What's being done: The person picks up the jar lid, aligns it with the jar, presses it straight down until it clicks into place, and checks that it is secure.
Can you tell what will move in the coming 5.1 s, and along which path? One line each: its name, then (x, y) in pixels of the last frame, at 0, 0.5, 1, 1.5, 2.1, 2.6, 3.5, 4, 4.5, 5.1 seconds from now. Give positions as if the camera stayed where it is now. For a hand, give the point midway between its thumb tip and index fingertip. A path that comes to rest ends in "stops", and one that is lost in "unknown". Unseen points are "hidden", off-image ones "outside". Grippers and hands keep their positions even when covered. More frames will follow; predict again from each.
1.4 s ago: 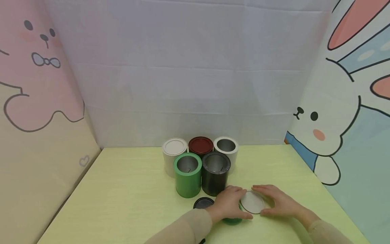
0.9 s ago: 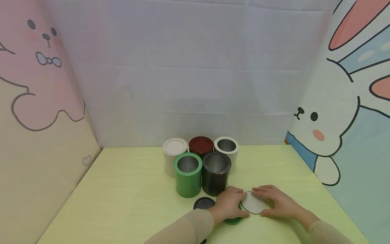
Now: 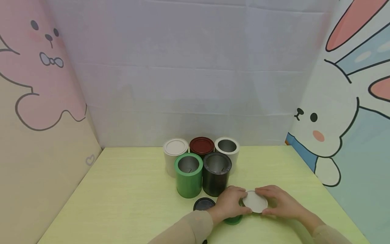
white round jar lid: (255, 201) (258, 196) (262, 187) (260, 176) (249, 161) (238, 149) (231, 142) (229, 142) (228, 143) (227, 145)
left hand: (249, 203) (253, 195) (256, 186) (253, 176) (241, 162) (232, 149) (224, 142) (222, 143) (222, 145) (221, 146)
right hand: (257, 202) (262, 197) (267, 189) (265, 177) (254, 162) (245, 150) (236, 142) (234, 142) (232, 143) (232, 145)

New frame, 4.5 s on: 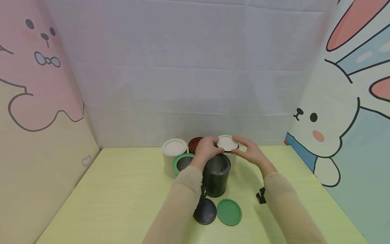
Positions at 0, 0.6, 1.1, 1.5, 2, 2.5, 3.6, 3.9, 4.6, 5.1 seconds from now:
left hand: (221, 145) (220, 146) (219, 151) (221, 150) (220, 151) (220, 151) (218, 153) (219, 153) (221, 151) (222, 150)

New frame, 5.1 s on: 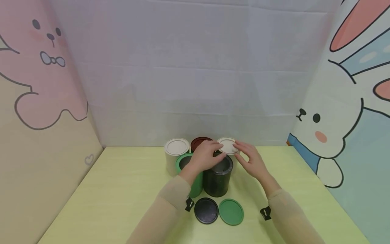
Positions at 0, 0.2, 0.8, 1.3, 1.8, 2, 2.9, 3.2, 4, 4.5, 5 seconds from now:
left hand: (223, 150) (223, 154) (217, 164) (214, 177) (212, 188) (213, 196) (205, 212) stops
right hand: (234, 151) (235, 153) (235, 164) (236, 176) (234, 187) (232, 192) (217, 212) (215, 214) stops

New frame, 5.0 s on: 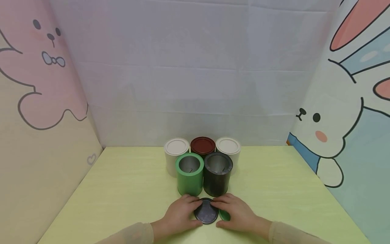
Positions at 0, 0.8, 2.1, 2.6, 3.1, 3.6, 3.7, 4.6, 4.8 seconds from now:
black round jar lid: (207, 211) (212, 200) (219, 165) stops
left hand: (202, 212) (206, 201) (214, 165) (213, 162) (213, 163) (214, 165) (214, 166) stops
right hand: (212, 214) (219, 202) (228, 165) (226, 163) (226, 164) stops

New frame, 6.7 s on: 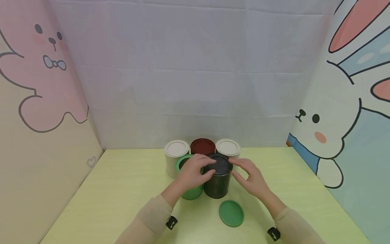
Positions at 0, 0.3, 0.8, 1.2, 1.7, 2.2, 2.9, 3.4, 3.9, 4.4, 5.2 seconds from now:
green round jar lid: (232, 213) (232, 213) (232, 213) (232, 213) (232, 213) (232, 213) (232, 213) (231, 214) (231, 215) (231, 204) (223, 182)
left hand: (214, 167) (214, 172) (217, 188) (217, 201) (216, 205) (220, 210) (225, 215) (224, 215) (223, 215) (223, 204) (215, 183)
right hand: (230, 167) (234, 171) (238, 182) (236, 191) (235, 201) (235, 210) (236, 214) (234, 215) (235, 216) (235, 205) (228, 181)

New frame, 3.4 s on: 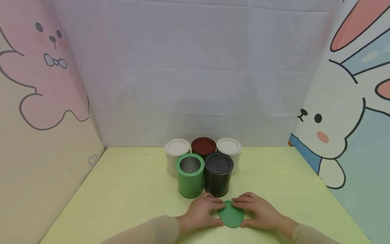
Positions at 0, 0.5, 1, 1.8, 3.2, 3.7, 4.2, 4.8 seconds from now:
green round jar lid: (232, 213) (231, 214) (231, 203) (223, 181) (192, 162) (190, 162) stops
left hand: (224, 214) (223, 214) (223, 203) (215, 182) (185, 163) (183, 163) (183, 164) (184, 166)
right hand: (234, 215) (235, 215) (235, 204) (228, 181) (197, 162) (195, 163) stops

